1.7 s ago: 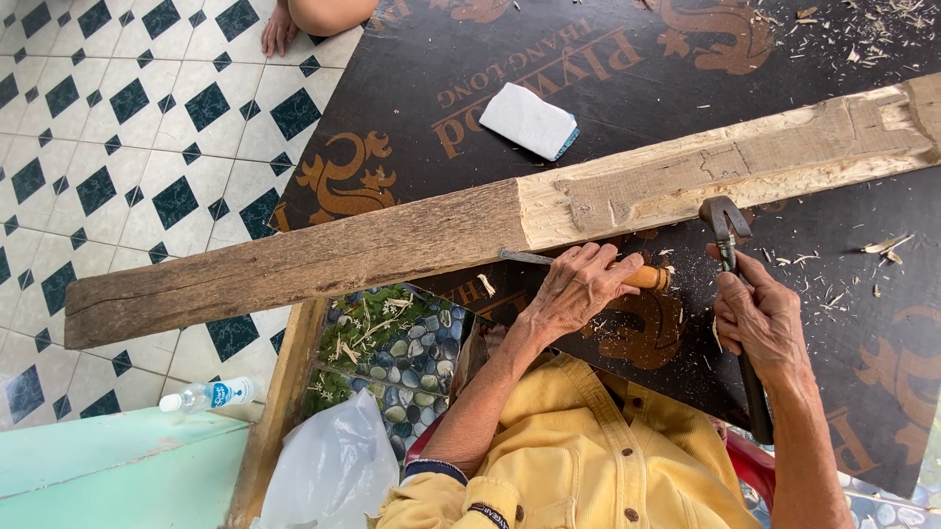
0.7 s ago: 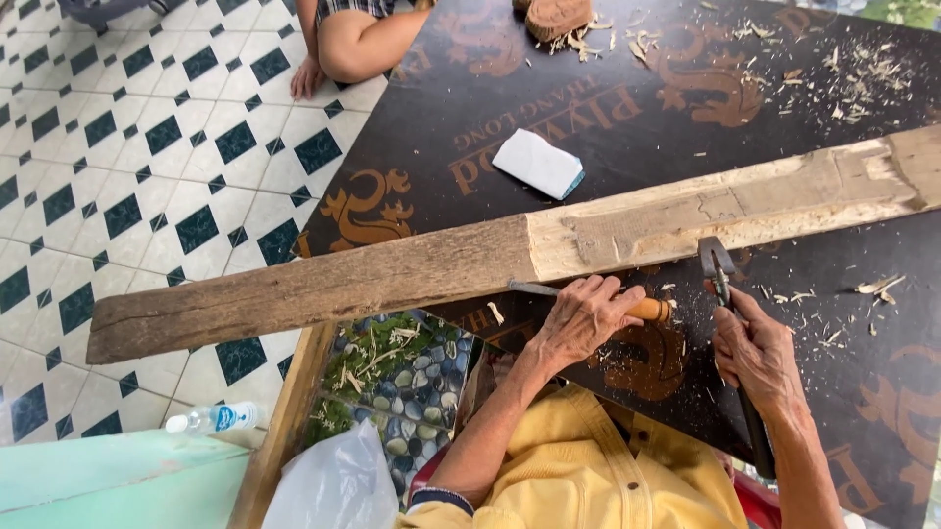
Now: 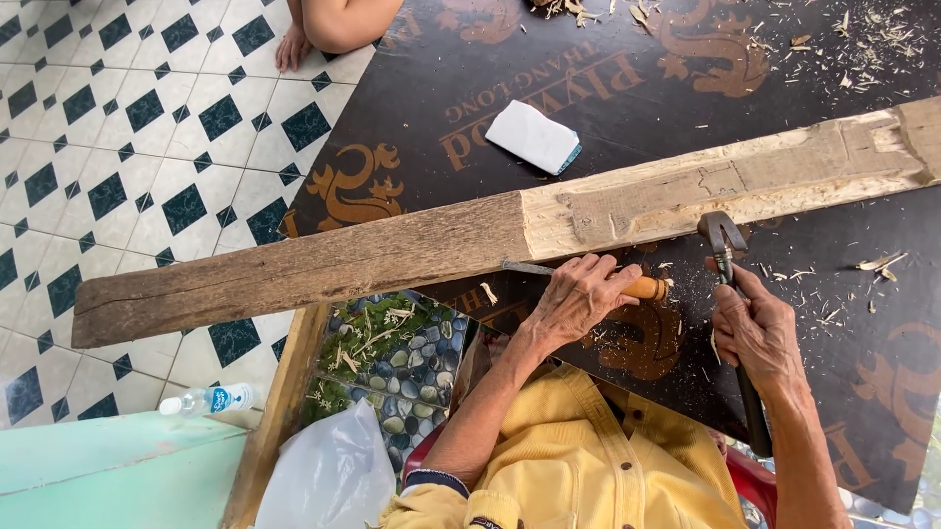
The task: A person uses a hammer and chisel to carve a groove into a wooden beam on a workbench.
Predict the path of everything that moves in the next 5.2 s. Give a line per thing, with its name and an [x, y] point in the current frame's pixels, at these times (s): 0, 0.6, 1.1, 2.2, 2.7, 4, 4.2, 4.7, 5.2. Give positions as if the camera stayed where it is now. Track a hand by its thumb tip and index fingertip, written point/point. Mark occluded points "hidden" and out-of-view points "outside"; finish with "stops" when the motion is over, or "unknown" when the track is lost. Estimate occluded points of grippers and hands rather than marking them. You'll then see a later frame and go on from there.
chisel with wooden handle: [588, 278] [515, 182] [532, 173] [523, 177] [543, 196] [450, 202] [459, 192] [492, 188] [498, 187]
claw hammer with black grip: [735, 316] [742, 310] [742, 309] [738, 305] [739, 305] [744, 341] [754, 359] stops
left hand: [640, 297]/[629, 271] [527, 187]/[513, 150] [543, 164]/[542, 146] [495, 159]/[532, 167] [585, 194]/[565, 194] [426, 173]/[433, 189] [452, 171]/[452, 171] [515, 182]/[508, 178] [521, 198]/[509, 177]
right hand: [720, 287]/[705, 261] [725, 285]/[709, 263] [729, 284]/[712, 261] [725, 284]/[713, 262] [727, 285]/[714, 264] [730, 329]/[724, 298] [737, 346]/[734, 321] stops

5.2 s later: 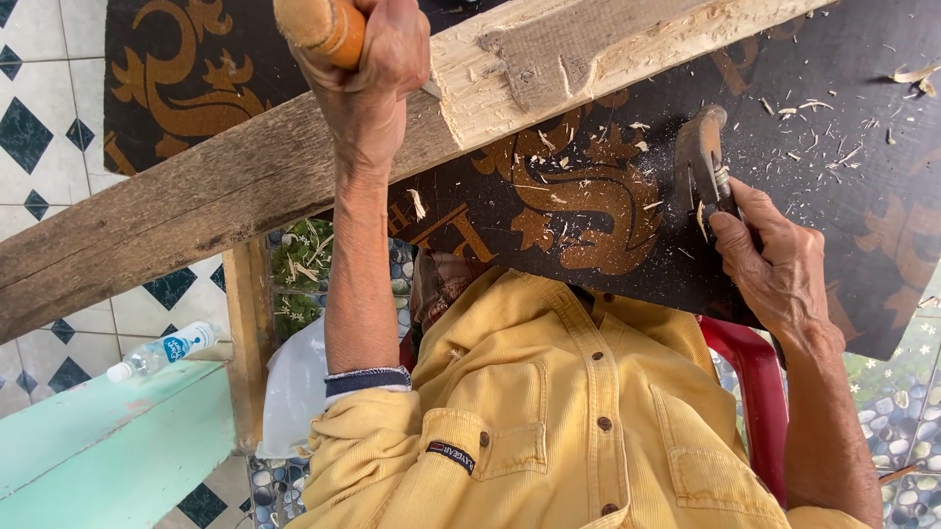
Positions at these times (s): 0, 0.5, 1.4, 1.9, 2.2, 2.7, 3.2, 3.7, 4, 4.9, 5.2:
chisel with wooden handle: [368, 53] [412, 42] [301, 60] [326, 49] [348, 44] [392, 43] [410, 44] [307, 97] [322, 64] [349, 128] [353, 118]
claw hammer with black grip: [738, 223] [848, 115] [742, 183] [766, 232] [757, 223] [859, 100] [568, 60] [724, 221] [727, 241] [730, 241] [732, 248]
left hand: [409, 68]/[383, 30] [477, 6]/[445, 33] [255, 26]/[274, 14] [324, 18]/[333, 59] [361, 24]/[370, 44] outside/[430, 12] outside [258, 51]/[286, 87] [323, 23]/[321, 23] [341, 86]/[347, 111] [359, 92]/[359, 94]
right hand: [720, 216]/[718, 181] [818, 62]/[833, 18] [718, 164]/[703, 117] [742, 211]/[740, 172] [737, 211]/[736, 169] [866, 24]/[878, 31] [597, 43]/[582, 25] [692, 215]/[689, 177] [691, 226]/[688, 182] stops

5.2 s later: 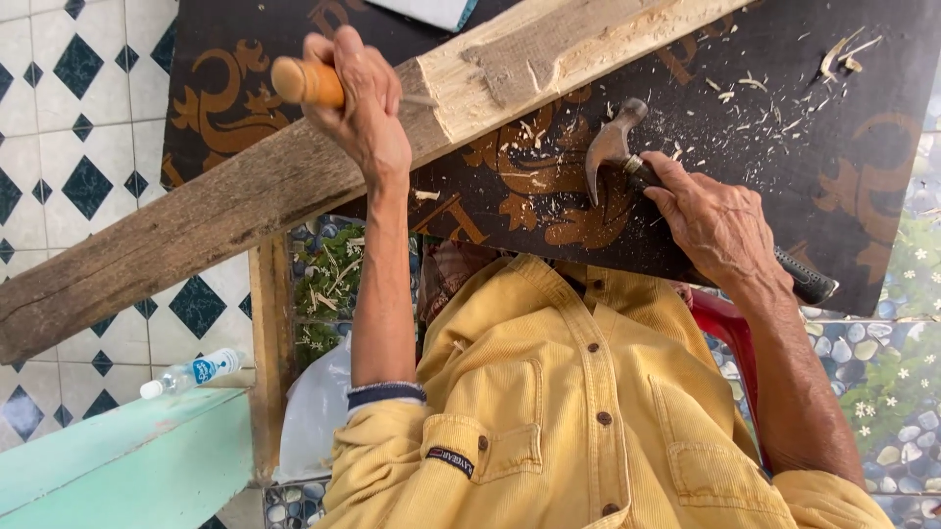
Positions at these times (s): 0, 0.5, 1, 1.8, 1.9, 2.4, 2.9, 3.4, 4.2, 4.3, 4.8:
chisel with wooden handle: [356, 91] [364, 90] [343, 97] [390, 77] [390, 73] [392, 94] [337, 111] [407, 54] [439, 74] [413, 77] [335, 112]
claw hammer with black grip: [694, 209] [692, 202] [690, 208] [680, 193] [677, 138] [580, 106] [681, 217] [669, 206] [574, 69] [620, 86] [686, 213]
left hand: [359, 65]/[361, 77] [372, 60]/[371, 77] [336, 58]/[341, 84] [414, 41]/[407, 37] [422, 43]/[413, 38] [419, 59]/[413, 62] [320, 72]/[329, 78] [442, 24]/[437, 54] [471, 40]/[468, 66] [441, 44]/[441, 66] [315, 71]/[324, 91]
right hand: [655, 192]/[651, 154] [654, 190]/[652, 154] [651, 194]/[649, 154] [651, 178]/[650, 149] [654, 135]/[645, 118] [546, 112]/[534, 91] [642, 210]/[645, 199] [637, 194]/[639, 185] [548, 75]/[528, 36] [596, 90]/[577, 58] [644, 203]/[643, 174]

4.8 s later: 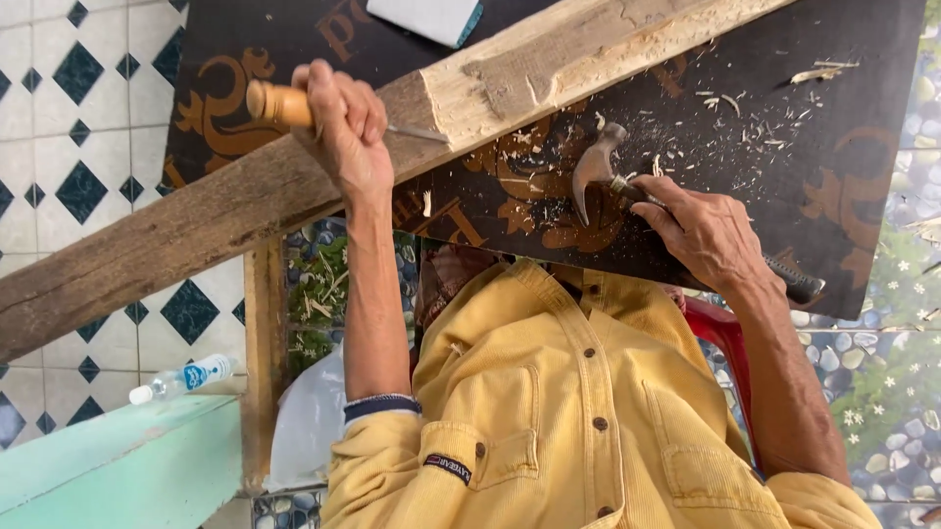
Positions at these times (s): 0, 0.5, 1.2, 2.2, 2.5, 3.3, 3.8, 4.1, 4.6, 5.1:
chisel with wooden handle: [346, 119] [403, 81] [366, 113] [364, 64] [406, 63] [555, 95] [555, 96] [553, 93] [550, 85] [558, 100]
claw hammer with black grip: [682, 220] [663, 196] [648, 169] [667, 229] [664, 228] [656, 227] [652, 226] [649, 223] [650, 226] [709, 126]
left hand: [327, 79]/[335, 99] [430, 41]/[429, 54] [390, 82]/[387, 99] [362, 42]/[370, 44] [430, 44]/[426, 41] [624, 98]/[597, 48] [631, 96]/[609, 41] [632, 87]/[609, 38] [626, 70]/[602, 25] [614, 79]/[599, 52]
right hand: [641, 210]/[640, 182] [634, 186]/[627, 158] [620, 167]/[609, 145] [624, 217]/[623, 195] [624, 216]/[621, 195] [624, 222]/[621, 198] [627, 226]/[625, 200] [626, 226]/[624, 200] [626, 227]/[623, 202] [706, 123]/[695, 97]

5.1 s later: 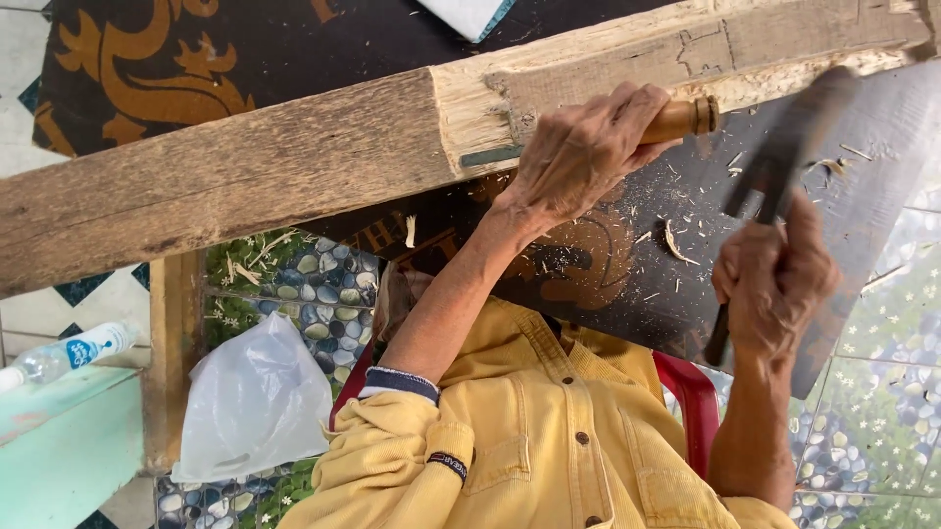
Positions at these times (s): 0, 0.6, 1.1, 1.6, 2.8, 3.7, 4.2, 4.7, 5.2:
chisel with wooden handle: [591, 137] [585, 141] [592, 151] [586, 128] [574, 124] [583, 140] [580, 119] [567, 113] [584, 132]
claw hammer with black grip: [762, 228] [727, 223] [740, 226] [728, 205] [721, 197] [741, 214] [735, 198] [720, 202] [720, 227]
left hand: [660, 131]/[653, 98] [664, 133]/[649, 106] [656, 149]/[662, 112] [655, 123]/[650, 96] [645, 125]/[641, 93] [649, 152]/[656, 109] [644, 126]/[645, 85] [643, 122]/[630, 80] [653, 140]/[657, 100]
right hand: [761, 226]/[753, 190] [739, 210]/[722, 218] [741, 216]/[722, 202] [740, 193]/[724, 201] [719, 187]/[706, 159] [743, 199]/[723, 172] [729, 195]/[714, 175] [716, 191]/[697, 176] [719, 201]/[698, 177]

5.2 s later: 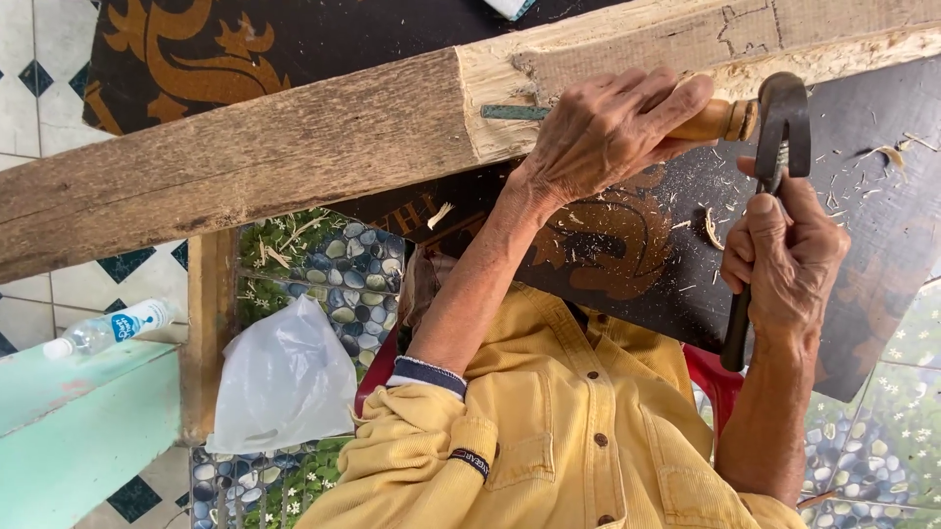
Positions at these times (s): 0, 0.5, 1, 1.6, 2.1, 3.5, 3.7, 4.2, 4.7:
chisel with wooden handle: [620, 116] [610, 94] [605, 96] [592, 139] [625, 241] [584, 193] [580, 165] [573, 178] [563, 180]
claw hammer with black grip: [765, 217] [775, 214] [759, 210] [768, 192] [767, 181] stops
left hand: [694, 125]/[702, 81] [694, 110]/[682, 57] [689, 108]/[673, 63] [679, 183]/[685, 151] [660, 296]/[691, 303] [387, 81]/[381, 77] stops
right hand: [766, 189]/[743, 164] [774, 189]/[752, 166] [753, 185]/[726, 156] [731, 173]/[756, 149] [683, 273]/[623, 225] [577, 211]/[565, 184] [569, 182]/[570, 154] [547, 182]/[533, 151] [543, 186]/[523, 156]

